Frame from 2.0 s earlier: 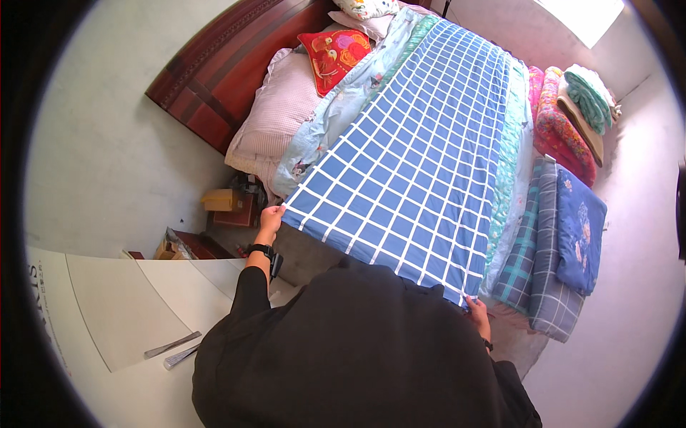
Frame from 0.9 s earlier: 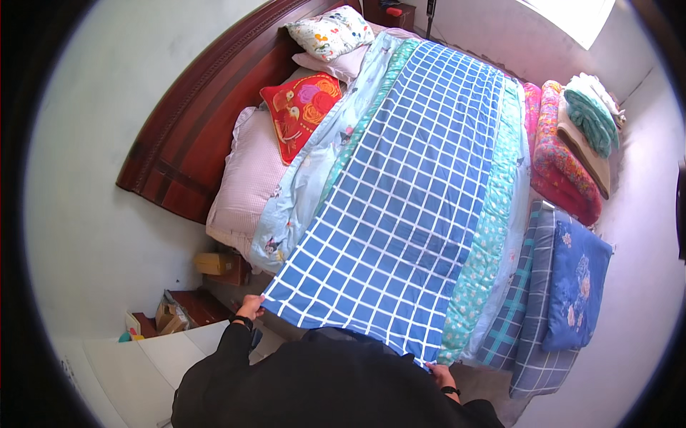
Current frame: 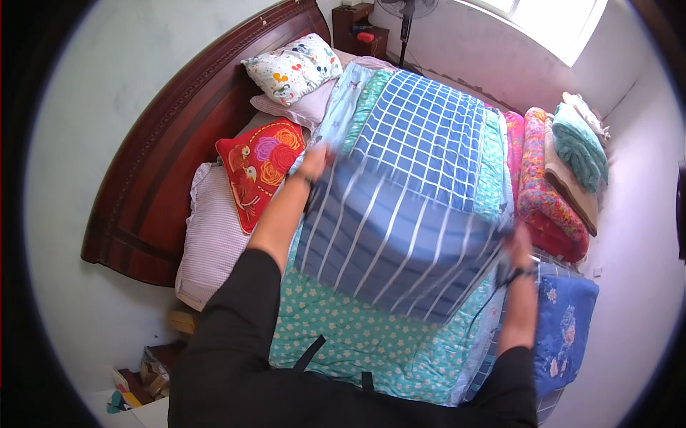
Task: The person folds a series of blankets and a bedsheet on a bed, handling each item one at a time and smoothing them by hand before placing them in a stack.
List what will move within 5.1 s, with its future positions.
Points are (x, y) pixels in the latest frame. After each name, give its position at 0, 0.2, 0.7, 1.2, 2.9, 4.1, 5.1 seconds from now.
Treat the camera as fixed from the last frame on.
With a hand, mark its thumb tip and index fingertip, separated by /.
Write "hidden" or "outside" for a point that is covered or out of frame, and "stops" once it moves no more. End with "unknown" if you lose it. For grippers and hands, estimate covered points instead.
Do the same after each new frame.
blue and white checked bedsheet: (413, 209) (442, 147) (417, 158) (403, 201) (440, 237) (366, 325) (363, 300)
left hand: (329, 142)/(335, 144) (370, 28)/(375, 28) (352, 201)/(348, 202) (326, 188)/(326, 194) (358, 225)/(356, 225) (344, 293)/(334, 284) (295, 293)/(295, 289)
right hand: (522, 222)/(512, 223) (574, 131)/(555, 119) (448, 252)/(454, 252) (407, 253)/(420, 259) (458, 248)/(463, 247) (428, 340)/(448, 324) (462, 326)/(461, 326)

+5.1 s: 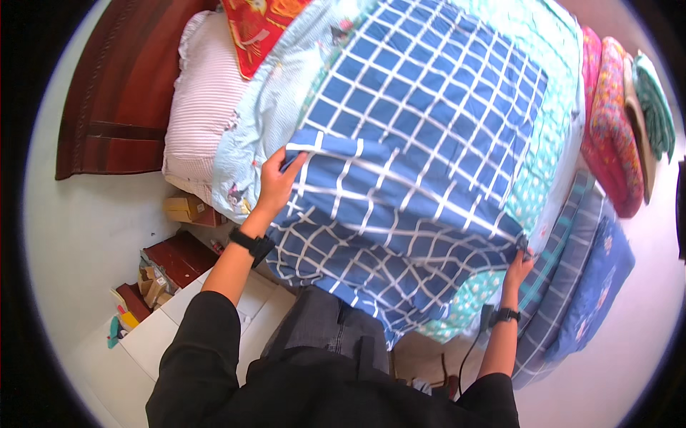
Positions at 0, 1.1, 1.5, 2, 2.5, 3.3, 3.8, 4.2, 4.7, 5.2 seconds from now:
blue and white checked bedsheet: (413, 177) (431, 100) (441, 104) (442, 103) (436, 149) (387, 204) (376, 208) (393, 176) (385, 195) (370, 215)
left hand: (306, 153)/(307, 148) outside outside (429, 28)/(427, 4) (427, 75)/(431, 49) (400, 106)/(403, 86) (280, 240)/(263, 226) (267, 240)/(266, 242) (225, 269)/(228, 268) (219, 300)/(217, 300)
right hand: (523, 246)/(521, 245) (565, 97)/(566, 100) (549, 89)/(555, 85) (549, 86)/(555, 84) unknown

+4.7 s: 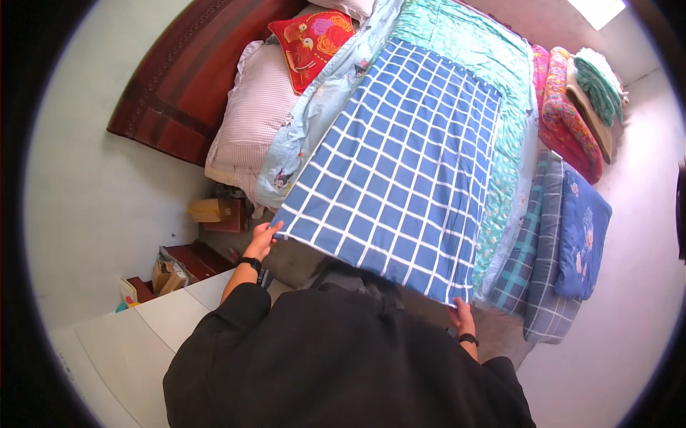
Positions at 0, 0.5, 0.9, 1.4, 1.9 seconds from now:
blue and white checked bedsheet: (402, 166) (391, 185) (418, 163) (417, 129) (418, 136)
left hand: (280, 223)/(279, 226) (263, 261)/(260, 263) (314, 138)/(311, 141) (400, 56)/(392, 59) (329, 148)/(322, 157)
right hand: (454, 301)/(455, 301) (428, 337)/(428, 339) (494, 232)/(490, 237) (491, 124)/(488, 126) (437, 220)/(452, 214)

